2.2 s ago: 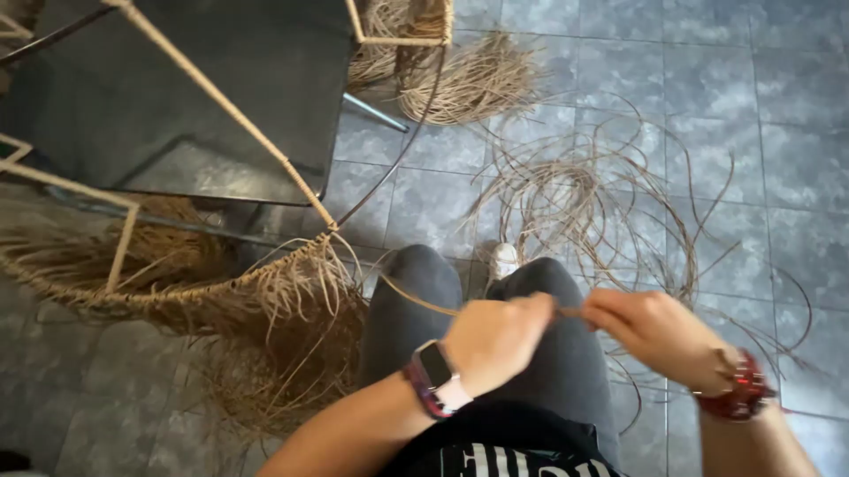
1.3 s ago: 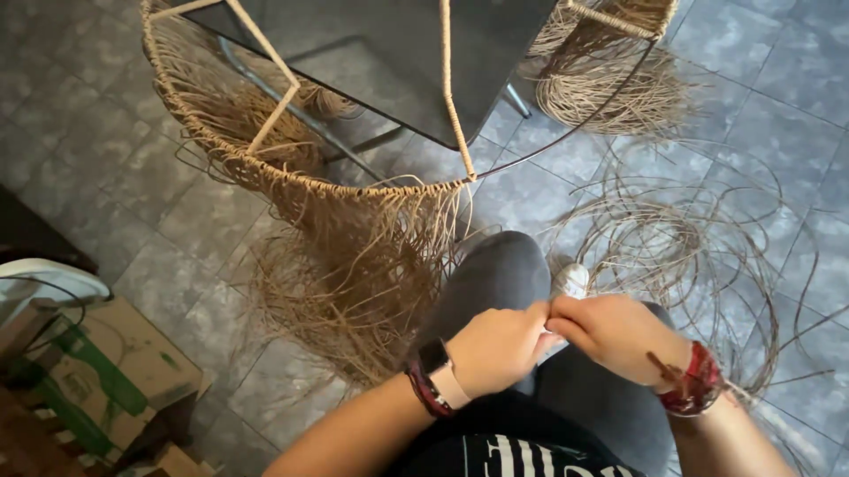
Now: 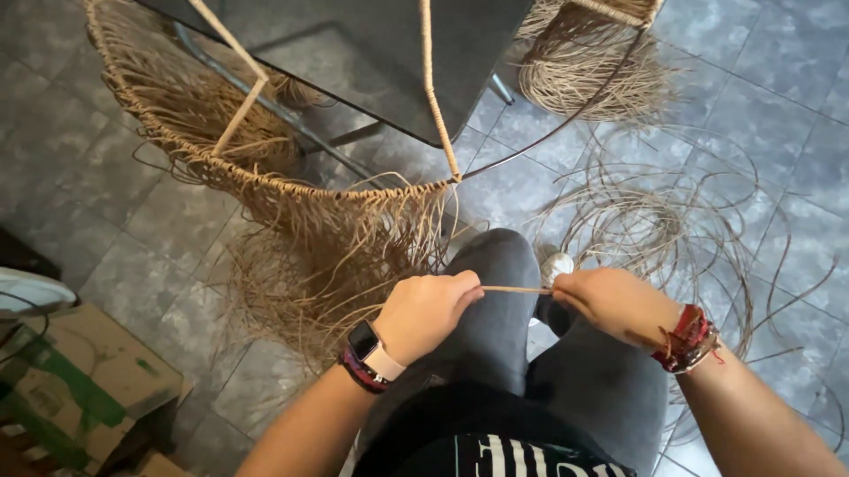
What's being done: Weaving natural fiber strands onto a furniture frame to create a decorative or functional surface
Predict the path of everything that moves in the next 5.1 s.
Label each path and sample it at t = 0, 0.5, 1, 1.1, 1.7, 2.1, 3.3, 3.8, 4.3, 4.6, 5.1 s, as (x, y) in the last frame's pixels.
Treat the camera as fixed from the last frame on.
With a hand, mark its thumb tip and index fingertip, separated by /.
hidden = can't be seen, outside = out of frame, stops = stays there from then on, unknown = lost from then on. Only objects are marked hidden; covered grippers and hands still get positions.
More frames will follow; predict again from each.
tan fiber strand: (515, 289) (480, 202) (448, 191) (453, 197) (473, 204) (470, 206) (468, 225) (463, 233) (457, 244) stops
left hand: (477, 293)/(468, 296) (470, 244)/(484, 229) (469, 199)/(444, 185) (469, 199)/(452, 198) (463, 180)/(461, 195) (459, 207)/(458, 206) (460, 248)/(498, 286) (475, 249)/(479, 277) (464, 272)/(464, 291) (477, 264)/(469, 282) (477, 278)/(465, 299)
right hand: (555, 296)/(564, 303) (507, 207)/(498, 198) (444, 166)/(446, 173) (446, 179)/(448, 185) (487, 218)/(487, 211) (484, 219)/(482, 215) (469, 221)/(470, 221) (465, 224)/(466, 227) stops

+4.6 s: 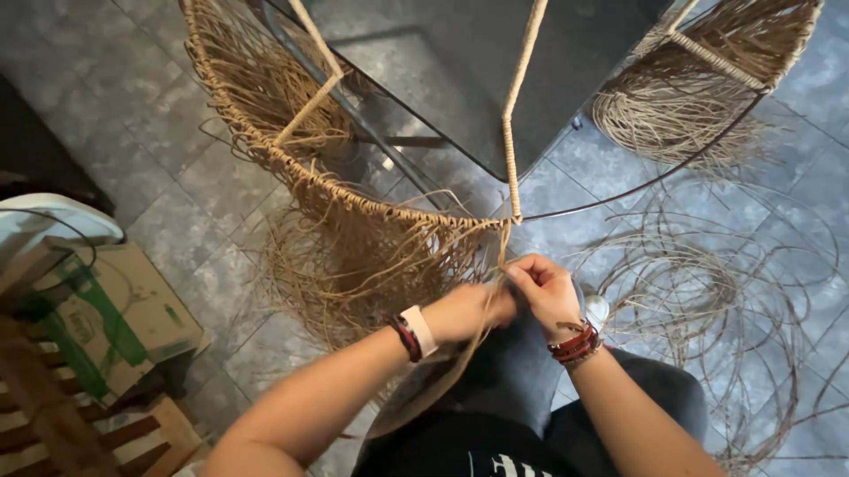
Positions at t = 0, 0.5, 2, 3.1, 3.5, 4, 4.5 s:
tan fiber strand: (495, 288) (497, 290) (506, 228) (477, 252) hidden hidden hidden
left hand: (518, 311)/(503, 324) (515, 327)/(497, 344) (484, 164)/(483, 171) (458, 293)/(470, 266) (557, 352)/(571, 350) (746, 322)/(753, 327) (686, 324)/(680, 324)
right hand: (507, 268)/(507, 271) (511, 270)/(510, 272) (531, 291)/(528, 299) (550, 308)/(558, 282) (625, 357)/(630, 333) (737, 378)/(737, 365) (600, 360)/(614, 363)

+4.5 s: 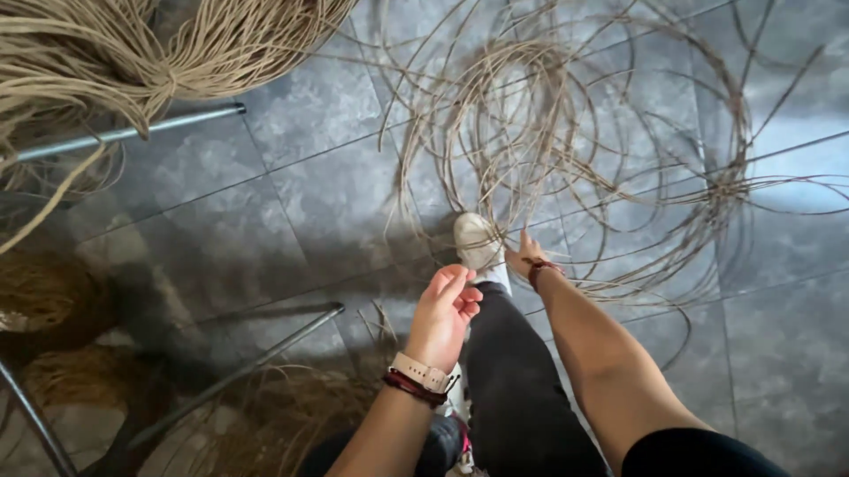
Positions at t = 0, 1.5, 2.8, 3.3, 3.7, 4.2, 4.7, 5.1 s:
left hand: (463, 271)/(462, 273) outside outside outside outside outside outside outside
right hand: (504, 252)/(520, 231) (753, 468)/outside outside outside outside outside outside outside

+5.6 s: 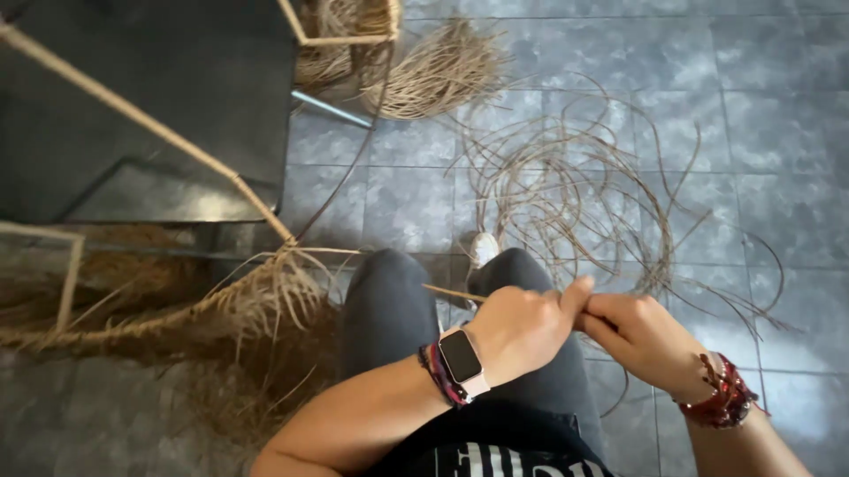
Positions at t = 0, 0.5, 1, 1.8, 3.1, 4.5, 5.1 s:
tan fiber strand: (578, 310) (456, 336) (416, 338) (389, 329) (317, 277) (327, 262) (325, 257)
left hand: (560, 314)/(583, 279) (466, 370)/(448, 294) (424, 367)/(396, 307) (362, 368)/(347, 329) (297, 246)/(287, 247) (359, 268)/(329, 250) (362, 281)/(359, 278)
right hand: (584, 318)/(589, 339) (474, 336)/(481, 338) (423, 342)/(429, 337) (429, 315)/(436, 313) (322, 260)/(325, 260) (296, 240)/(309, 247) (320, 273)/(309, 247)

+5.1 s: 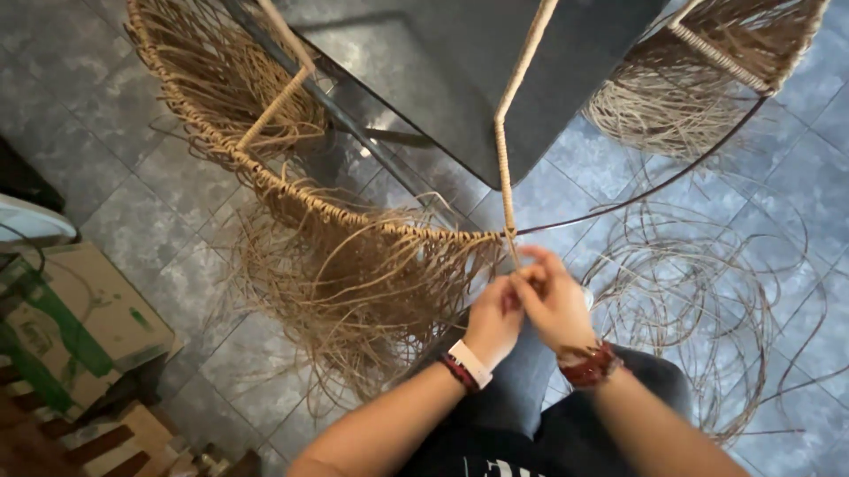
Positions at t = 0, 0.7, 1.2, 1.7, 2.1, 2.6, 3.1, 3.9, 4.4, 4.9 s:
tan fiber strand: (515, 260) (519, 260) (510, 290) (507, 290) (506, 288) (504, 289) (501, 292) (502, 273) (494, 280) (503, 252)
left hand: (522, 301)/(521, 295) (517, 244)/(505, 233) (523, 323)/(515, 324) (527, 344)/(524, 364) (538, 375)/(533, 388) (524, 426)/(499, 446) (507, 371)/(481, 392) (502, 286)/(499, 309) (505, 343)/(493, 332) (495, 221)/(488, 224)
right hand: (516, 284)/(521, 248) (542, 272)/(527, 266) (521, 293)/(520, 286) (509, 286)/(512, 280) (508, 280)/(512, 275) (508, 279)/(508, 274) (503, 278)/(502, 276) (505, 280)/(505, 277) (505, 280)/(504, 276) (517, 277)/(509, 261)

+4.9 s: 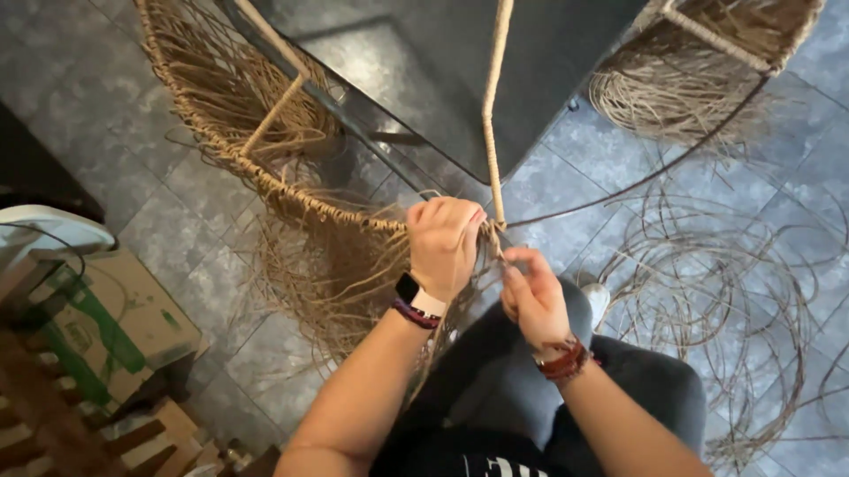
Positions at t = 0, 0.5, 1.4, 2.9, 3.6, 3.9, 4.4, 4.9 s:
tan fiber strand: (496, 246) (494, 229) (503, 254) hidden hidden hidden hidden hidden
tan fiber strand: hidden hidden hidden hidden hidden (626, 323) (783, 394) outside
left hand: (484, 215)/(479, 218) (462, 164)/(472, 180) (500, 277)/(518, 316) (677, 355)/(685, 356) (719, 314)/(718, 317) (690, 302)/(686, 306) (733, 340)/(748, 356) outside
right hand: (512, 271)/(504, 256) (521, 291)/(513, 291) (518, 328)/(510, 323) (653, 352)/(652, 322) (649, 354)/(650, 348) (618, 322)/(621, 324) (768, 411)/(771, 439) outside

